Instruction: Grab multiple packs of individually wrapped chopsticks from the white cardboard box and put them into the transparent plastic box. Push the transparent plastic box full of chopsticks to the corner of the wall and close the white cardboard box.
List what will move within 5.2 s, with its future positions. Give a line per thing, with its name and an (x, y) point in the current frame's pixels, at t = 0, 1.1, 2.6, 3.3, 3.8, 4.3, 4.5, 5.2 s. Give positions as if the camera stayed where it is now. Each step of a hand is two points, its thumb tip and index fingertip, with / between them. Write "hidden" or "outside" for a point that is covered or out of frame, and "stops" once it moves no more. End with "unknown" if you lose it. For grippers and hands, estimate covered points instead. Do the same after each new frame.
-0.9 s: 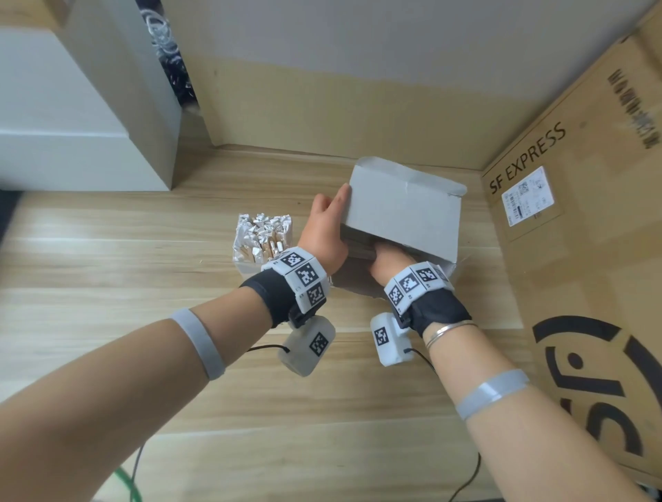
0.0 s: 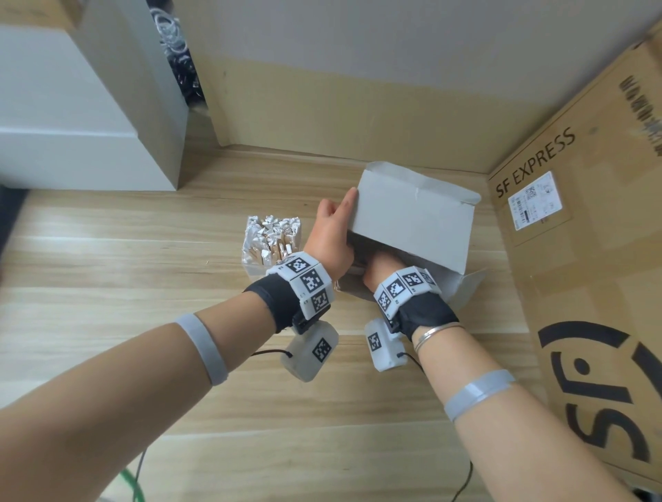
white cardboard box: (411, 238) (364, 255) stops
transparent plastic box of chopsticks: (271, 246) (271, 246) (282, 258) (285, 256) (284, 207) (291, 144) stops
bunch of wrapped chopsticks: hidden (366, 216) (282, 238) hidden hidden hidden hidden hidden
left hand: (342, 241)/(350, 187) (312, 225)/(333, 204) (268, 234)/(279, 209) (283, 220)/(273, 204) (289, 231)/(283, 158) (280, 156)/(281, 94) (281, 159)/(281, 97) (276, 164)/(283, 102)
right hand: (370, 267)/(371, 260) (350, 190)/(351, 217) (281, 245)/(281, 253) (277, 271)/(286, 207) (286, 228)/(297, 165) (295, 161)/(310, 108) (295, 161)/(309, 110) (295, 162)/(315, 102)

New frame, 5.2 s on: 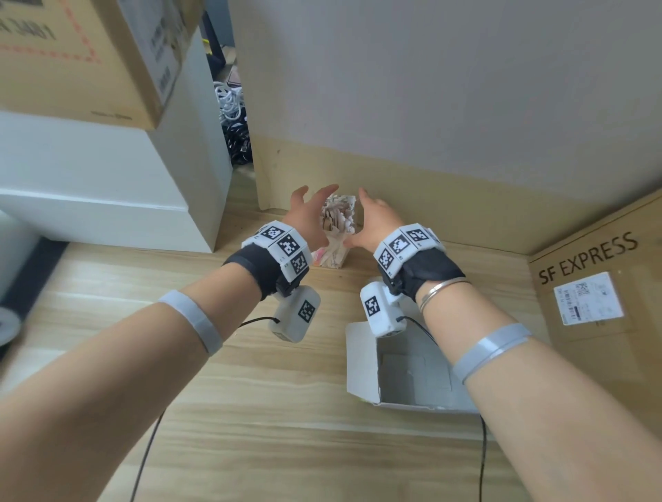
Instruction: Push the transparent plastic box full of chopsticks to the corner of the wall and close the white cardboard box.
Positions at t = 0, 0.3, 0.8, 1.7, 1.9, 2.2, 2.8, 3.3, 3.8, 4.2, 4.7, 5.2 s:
white cardboard box: (414, 366) (414, 366) (414, 366) (390, 363) (399, 366) (396, 360) (394, 352) (408, 382) (410, 383) (410, 380) (411, 371) (450, 298)
left hand: (321, 244)/(334, 185) (350, 253)/(361, 201) (395, 323)/(390, 271) (333, 334)/(334, 294) (335, 330)/(338, 292) (345, 312)/(340, 270) (342, 310)/(338, 287) (375, 305)/(367, 300) (375, 387)/(399, 323) (377, 397)/(397, 324) (388, 369)/(383, 301) (406, 273)/(404, 248)
right hand: (341, 244)/(365, 185) (362, 253)/(376, 202) (403, 318)/(410, 272) (436, 354)/(458, 309) (447, 329)/(468, 295) (445, 322)/(449, 296) (440, 319)/(434, 311) (451, 342)/(449, 336) (452, 338)/(443, 335) (421, 354)/(436, 330) (420, 356)/(441, 323) (461, 283)/(477, 254)

